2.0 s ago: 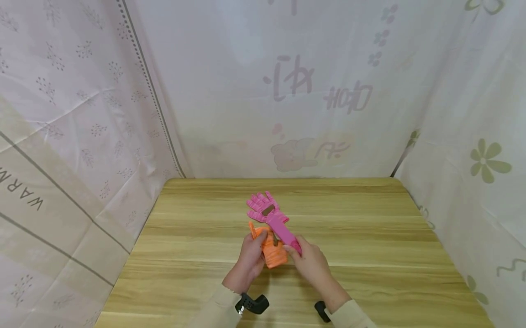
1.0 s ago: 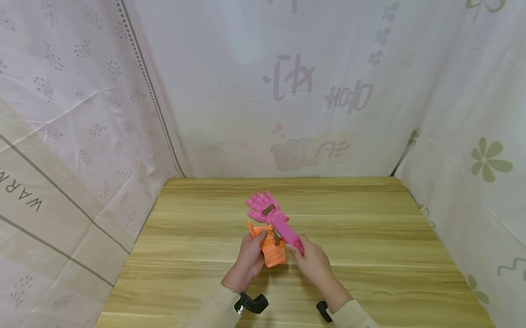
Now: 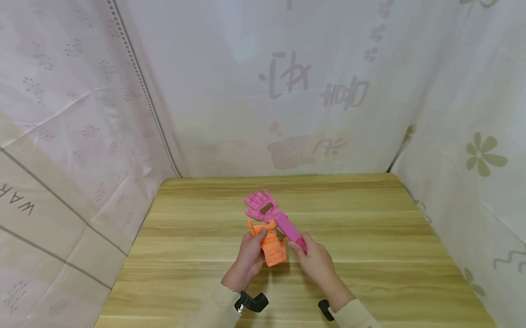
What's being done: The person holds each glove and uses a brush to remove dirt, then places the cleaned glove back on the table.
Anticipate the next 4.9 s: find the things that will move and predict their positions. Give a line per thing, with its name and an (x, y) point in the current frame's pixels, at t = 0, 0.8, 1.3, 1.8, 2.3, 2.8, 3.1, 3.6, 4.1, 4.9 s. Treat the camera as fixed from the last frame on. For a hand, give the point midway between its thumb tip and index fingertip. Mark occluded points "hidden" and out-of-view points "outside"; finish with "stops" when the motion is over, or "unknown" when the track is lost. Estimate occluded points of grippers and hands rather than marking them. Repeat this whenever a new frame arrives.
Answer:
orange knit glove: (271, 242) (271, 243) (272, 241) (272, 241) (272, 238) (276, 239) (282, 241) (282, 242) (283, 249) (284, 253)
pink brush: (291, 232) (283, 229) (288, 230) (289, 230) (295, 231) (299, 232) (308, 229) (312, 226) (295, 230) (281, 234)
brown dirt strip: (280, 236) (280, 238) (280, 239) (282, 236) (284, 233) (289, 235) (300, 237) (310, 242) (321, 247) (321, 247)
left hand: (276, 227) (282, 226) (279, 226) (276, 226) (274, 221) (279, 224) (285, 225) (286, 227) (290, 235) (293, 238)
right hand: (302, 245) (293, 241) (298, 242) (300, 243) (307, 245) (310, 245) (317, 240) (320, 237) (305, 245) (288, 250)

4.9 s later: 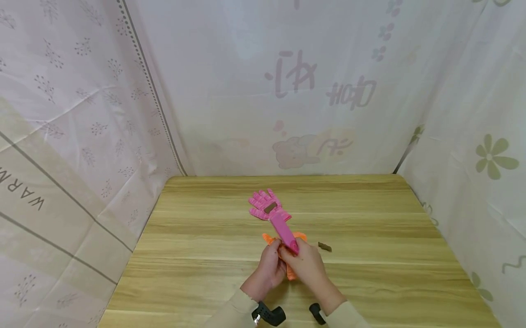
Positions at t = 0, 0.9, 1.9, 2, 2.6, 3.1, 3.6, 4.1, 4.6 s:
orange knit glove: (288, 252) (284, 252) (283, 249) (283, 249) (282, 243) (282, 241) (283, 244) (286, 243) (289, 246)
pink brush: (285, 233) (283, 235) (284, 232) (284, 232) (290, 226) (287, 225) (288, 224) (291, 226) (295, 226)
right hand: (292, 250) (290, 255) (295, 250) (296, 249) (298, 243) (294, 241) (294, 242) (297, 241) (303, 242)

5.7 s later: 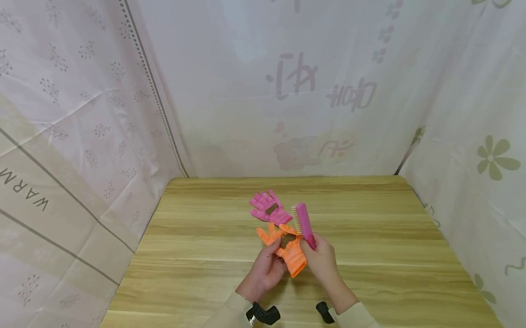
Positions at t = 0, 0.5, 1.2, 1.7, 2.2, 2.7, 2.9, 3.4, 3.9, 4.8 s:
orange knit glove: (288, 249) (285, 245) (282, 246) stops
pink brush: (306, 226) (310, 225) (292, 232) (294, 233) (286, 232) (287, 232) (289, 233) (293, 234) stops
left hand: (293, 236) (287, 231) (286, 229) (282, 230) (286, 227) (285, 228) (284, 228) (283, 230) (281, 231) (278, 231)
right hand: (311, 242) (317, 243) (300, 247) (302, 246) (293, 243) (297, 248) (300, 248) (303, 247) stops

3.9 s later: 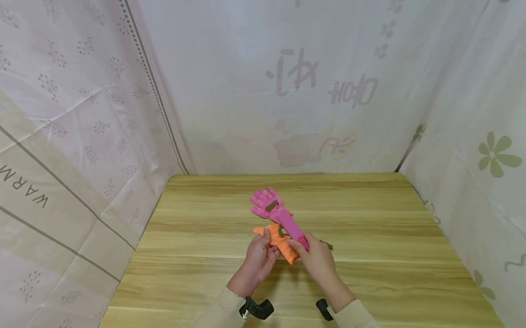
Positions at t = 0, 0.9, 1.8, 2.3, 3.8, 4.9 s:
pink brush: (293, 231) (295, 227) (284, 235) (287, 236) (281, 235) (287, 233)
right hand: (305, 245) (303, 241) (296, 249) (299, 249) (292, 248) (300, 247)

